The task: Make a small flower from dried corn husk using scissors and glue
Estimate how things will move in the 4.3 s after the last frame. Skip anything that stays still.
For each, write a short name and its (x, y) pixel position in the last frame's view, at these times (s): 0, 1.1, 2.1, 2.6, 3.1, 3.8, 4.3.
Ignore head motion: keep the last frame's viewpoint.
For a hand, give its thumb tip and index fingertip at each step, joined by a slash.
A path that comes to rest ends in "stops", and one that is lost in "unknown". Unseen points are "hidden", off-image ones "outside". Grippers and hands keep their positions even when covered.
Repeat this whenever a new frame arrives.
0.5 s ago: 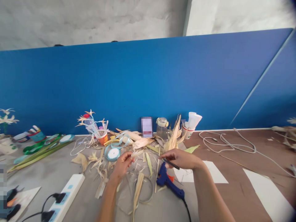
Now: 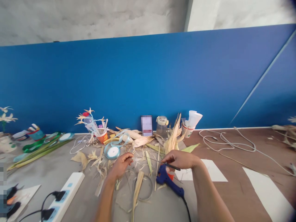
black-handled scissors: (171, 166) (170, 169) (165, 175) (163, 176) (161, 174) (159, 170) (155, 153)
small corn husk flower: (135, 160) (137, 167) (138, 169) (138, 170) (138, 169) (136, 161) (129, 147)
left hand: (132, 158)/(133, 159) (134, 164)/(133, 167) (135, 168)/(135, 170) (135, 167)/(135, 170) (134, 167)/(135, 169) (132, 160)/(133, 162) (130, 151)/(129, 151)
right hand: (168, 171)/(164, 172) (166, 177)/(161, 174) (163, 185)/(158, 181) (163, 185)/(159, 181) (163, 182)/(159, 178) (163, 177)/(162, 176) (149, 152)/(147, 152)

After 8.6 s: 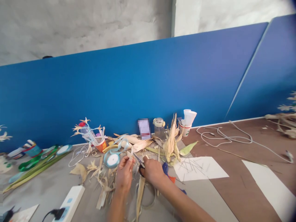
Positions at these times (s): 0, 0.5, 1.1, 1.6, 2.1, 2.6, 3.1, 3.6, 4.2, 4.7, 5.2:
black-handled scissors: (140, 163) (140, 172) stops
small corn husk flower: (131, 154) (135, 158) (138, 155) (141, 154) (141, 155) (141, 154) (136, 156) (138, 155) (138, 155) (138, 155) (135, 156)
left hand: (132, 158)/(131, 159) (133, 159)/(133, 158) (138, 159)/(138, 159) (141, 160)/(139, 160) (141, 159)/(140, 158) (142, 160)/(141, 158) (140, 159)/(140, 159) (142, 160)/(141, 158) (142, 161)/(142, 160) (143, 162)/(142, 162) (141, 161)/(140, 160)
right hand: (143, 168)/(145, 162) (141, 164)/(138, 161) (140, 156)/(142, 159) (141, 155)/(143, 160) (142, 155)/(143, 159) (142, 155)/(145, 158) (143, 152)/(146, 157) (142, 153)/(146, 158) (142, 154)/(145, 158) (142, 157)/(145, 160) (144, 150)/(145, 156)

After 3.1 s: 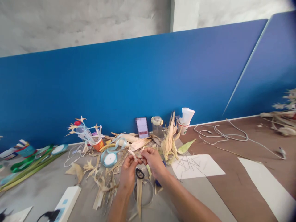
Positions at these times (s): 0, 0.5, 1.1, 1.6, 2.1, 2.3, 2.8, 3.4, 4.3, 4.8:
blue hot glue gun: (161, 176) (161, 176) (161, 176) (161, 176) (161, 176) (161, 176) (161, 179) (150, 175) (142, 172) (143, 172)
right hand: (141, 150)/(144, 156) (140, 152)/(144, 157) (140, 153)/(143, 157) (140, 156)/(142, 159) (142, 149)/(143, 155) (146, 155)/(145, 155) (168, 186)/(167, 176) (155, 184)/(153, 175) (148, 179)/(149, 179) (150, 178)/(149, 179)

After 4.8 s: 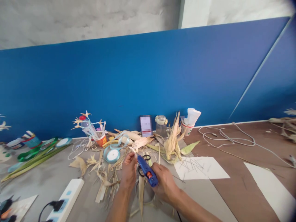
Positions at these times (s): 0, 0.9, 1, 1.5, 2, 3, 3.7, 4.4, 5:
blue hot glue gun: (147, 170) (147, 170) (147, 170) (147, 170) (150, 170) (167, 170) stops
left hand: (138, 156)/(135, 154) (138, 155)/(135, 154) (137, 155)/(135, 154) (137, 155)/(134, 154) (138, 156)/(135, 154) (142, 158)/(139, 157) (142, 158)/(140, 159) (139, 157)/(139, 156) (142, 159)/(143, 153)
right hand: (152, 176)/(152, 177) (152, 178)/(152, 179) (152, 179)/(152, 179) (151, 178)/(152, 178) (152, 178)/(155, 179) (157, 162)/(151, 163) (144, 157)/(141, 159) (142, 158)/(137, 157) (142, 158)/(138, 156)

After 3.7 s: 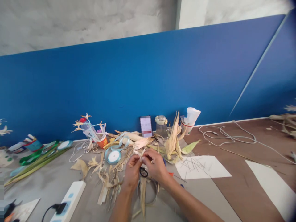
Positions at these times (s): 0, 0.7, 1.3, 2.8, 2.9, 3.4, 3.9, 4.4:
left hand: (143, 159)/(141, 159) (140, 157)/(140, 156) (143, 159)/(144, 154) (140, 162)/(139, 162) (140, 162)/(139, 163) (139, 164)/(139, 168) (139, 163)/(137, 169) (138, 161)/(138, 160)
right hand: (145, 157)/(142, 159) (143, 158)/(138, 157) (143, 158)/(139, 156) (141, 161)/(139, 162) (141, 160)/(139, 164) (141, 162)/(140, 165) (138, 163)/(139, 166) (145, 151)/(143, 157)

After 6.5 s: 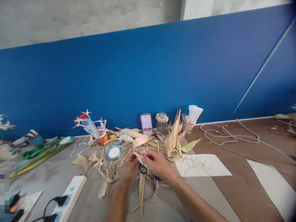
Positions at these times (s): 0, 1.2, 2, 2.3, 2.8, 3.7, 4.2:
small corn husk flower: (139, 157) (140, 154) (129, 150) (126, 149) (128, 148) (127, 149) (134, 149)
long dried corn husk strip: (142, 187) (142, 187) (142, 187) (142, 187) (142, 187) (131, 181) (145, 150)
left hand: (140, 157)/(139, 157) (138, 155)/(139, 153) (131, 151)/(131, 151) (130, 151)/(128, 151) (132, 151)/(132, 151) (131, 151)/(131, 152) (137, 153)/(136, 152)
right hand: (142, 156)/(147, 164) (143, 155)/(146, 160) (150, 148)/(152, 155) (148, 157)/(147, 160) (152, 156)/(153, 157) (142, 174)/(140, 176) (145, 155)/(145, 155)

